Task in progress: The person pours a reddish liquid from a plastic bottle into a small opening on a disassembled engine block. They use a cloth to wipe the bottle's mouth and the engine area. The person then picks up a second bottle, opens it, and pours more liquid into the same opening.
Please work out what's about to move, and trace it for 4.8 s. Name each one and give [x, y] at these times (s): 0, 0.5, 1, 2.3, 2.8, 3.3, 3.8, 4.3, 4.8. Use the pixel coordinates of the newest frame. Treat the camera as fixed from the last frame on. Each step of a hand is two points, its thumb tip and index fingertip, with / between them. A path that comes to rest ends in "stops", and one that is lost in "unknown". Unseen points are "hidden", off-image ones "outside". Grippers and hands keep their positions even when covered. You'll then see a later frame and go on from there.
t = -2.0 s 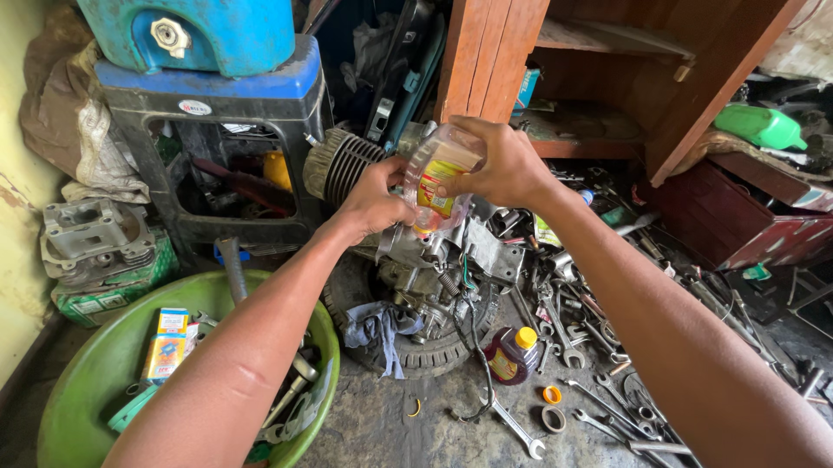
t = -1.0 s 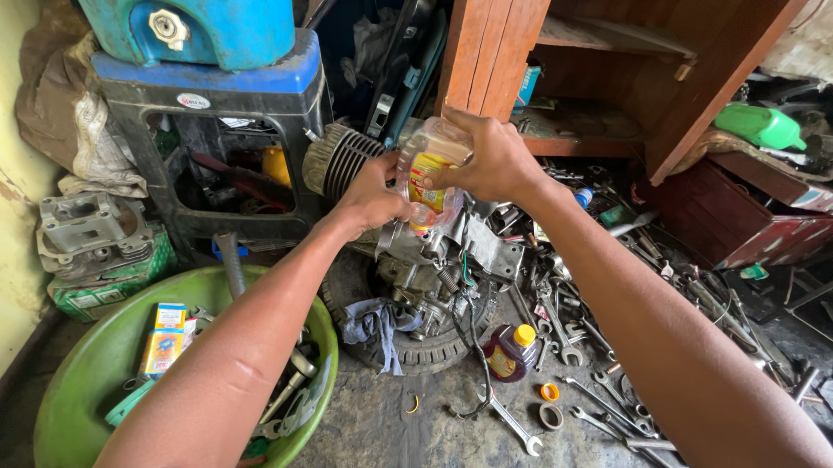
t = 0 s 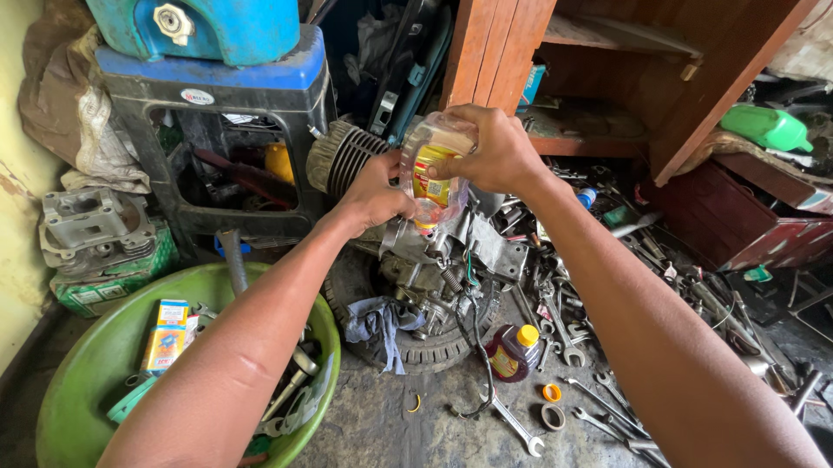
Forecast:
clear plastic bottle with yellow label: [436, 170] [437, 172] [436, 172] [469, 188] [511, 226] [559, 295] [543, 308] stops
plastic bottle of dark red oil: [513, 355] [513, 355] [513, 355] [513, 355] [513, 355] [513, 355] [513, 355] [554, 295] [543, 238]
yellow bottle cap: [527, 335] [527, 335] [527, 335] [527, 335] [527, 335] [527, 335] [551, 295] [581, 245] [573, 203]
left hand: [412, 212]/[420, 164] [411, 211]/[420, 166] [410, 211]/[418, 168] [435, 218]/[434, 166] [465, 200]/[462, 173] [449, 258]/[458, 250] [494, 279]/[497, 268] [576, 300]/[556, 214] [540, 262]/[527, 196]
right hand: [435, 178]/[451, 115] [437, 173]/[451, 117] [436, 172]/[451, 116] [484, 188]/[485, 161] [538, 249]/[535, 206] [568, 317]/[580, 299] [501, 352]/[505, 317] [553, 256]/[570, 246] [541, 196]/[564, 209]

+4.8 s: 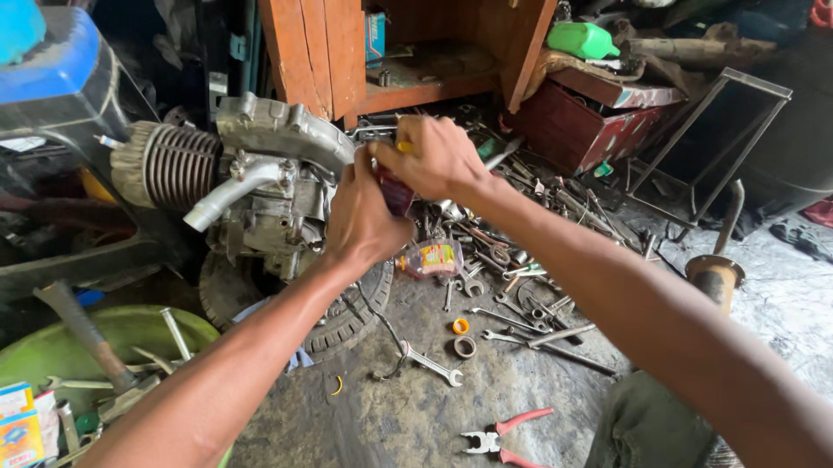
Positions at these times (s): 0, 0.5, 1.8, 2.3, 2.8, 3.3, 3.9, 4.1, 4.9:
plastic bottle of dark red oil: [394, 190] [373, 266] [439, 295] [431, 303] stops
yellow bottle cap: [404, 147] [373, 195] [466, 289] stops
silver open-ended wrench: [431, 364] [431, 364] [431, 364] [430, 355] [449, 313] [472, 265] [466, 270] [461, 280] hidden
left hand: [399, 213]/[369, 151] [342, 269]/[413, 223] [440, 307]/[445, 274] [440, 320]/[436, 284] [447, 313]/[430, 278] [446, 315]/[430, 282] [446, 314]/[431, 281] [447, 312]/[438, 293] [445, 313]/[432, 282]
right hand: [379, 147]/[408, 155] [346, 168]/[367, 173] [467, 294]/[457, 289] [446, 373]/[445, 354] [484, 291]/[483, 292] [484, 262]/[481, 270] [489, 273]/[494, 282] [493, 270]/[485, 272] [482, 274]/[488, 281]

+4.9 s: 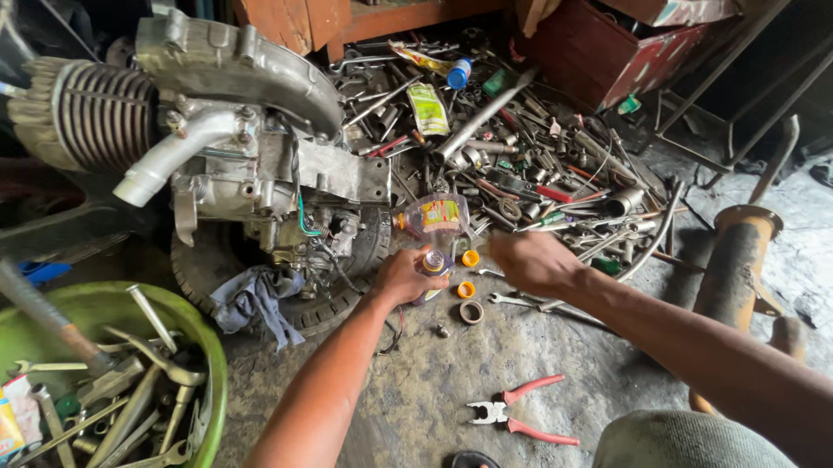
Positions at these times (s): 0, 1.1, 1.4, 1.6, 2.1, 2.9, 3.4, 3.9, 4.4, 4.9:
left hand: [446, 286]/[432, 248] [450, 286]/[429, 246] [449, 287]/[431, 249] [449, 288]/[431, 250] [448, 286]/[429, 249] [445, 285]/[431, 261] [443, 286]/[433, 260] [444, 284]/[429, 258] [445, 285]/[422, 265] [444, 285]/[429, 262]
right hand: [493, 246]/[499, 254] [446, 255]/[442, 251] [445, 263]/[443, 261] [445, 266]/[442, 263] [441, 261]/[439, 257] [441, 249]/[437, 248] [476, 238]/[466, 239] [444, 255]/[428, 256] [447, 262]/[424, 256] [426, 248]/[432, 248]

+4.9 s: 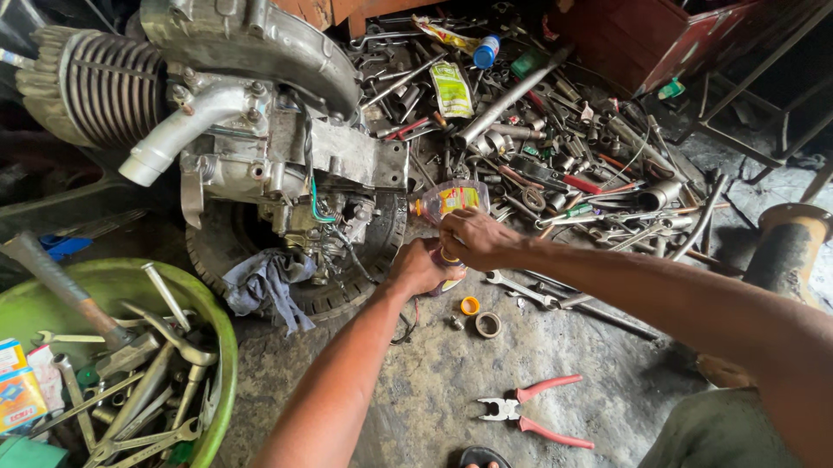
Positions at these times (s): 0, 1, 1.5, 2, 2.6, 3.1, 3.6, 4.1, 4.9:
plastic bottle of dark red oil: [448, 266] [451, 266] [451, 271] [453, 272] [453, 265] [453, 265] [452, 267] [461, 224] [309, 170]
left hand: [462, 277]/[447, 253] [464, 277]/[448, 241] [466, 277]/[448, 240] [467, 279]/[450, 257] [466, 278]/[452, 250] [467, 278]/[460, 248] [468, 275]/[453, 262] [471, 227]/[462, 195] [290, 166]/[293, 134]
right hand: [445, 240]/[451, 239] [466, 237]/[466, 226] [440, 260]/[462, 233] [445, 256]/[459, 238] [465, 241]/[470, 252] [521, 276]/[504, 268] [515, 273]/[491, 250] [492, 249]/[462, 229] [333, 227]/[320, 175]

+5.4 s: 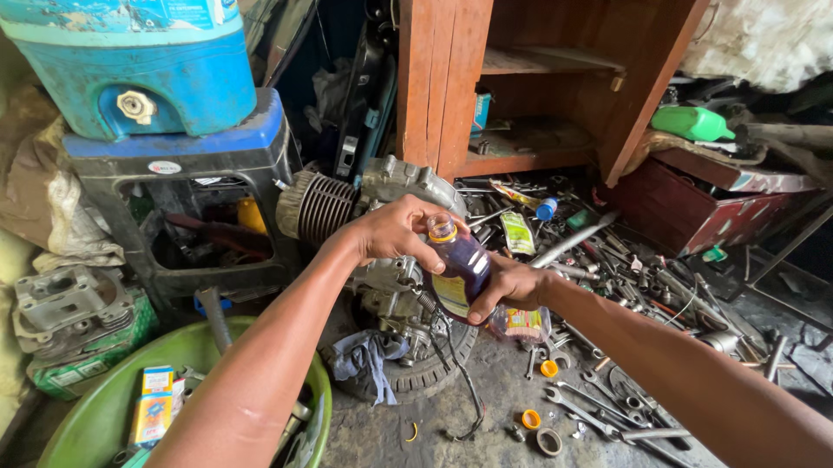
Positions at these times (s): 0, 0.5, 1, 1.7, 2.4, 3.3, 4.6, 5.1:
plastic bottle of dark red oil: [458, 269] [467, 241] [451, 240] [447, 242] [451, 247] stops
left hand: [435, 270]/[461, 237] [400, 256]/[410, 223] [398, 261]/[408, 232] [389, 264]/[403, 234] [385, 269]/[403, 244] [386, 267]/[405, 250] stops
right hand: [475, 319]/[442, 278] [465, 291]/[469, 223] [456, 290]/[471, 225] [459, 290]/[471, 225] [465, 293]/[471, 230] [469, 297]/[474, 232] [476, 291]/[471, 228] [477, 289]/[472, 228]

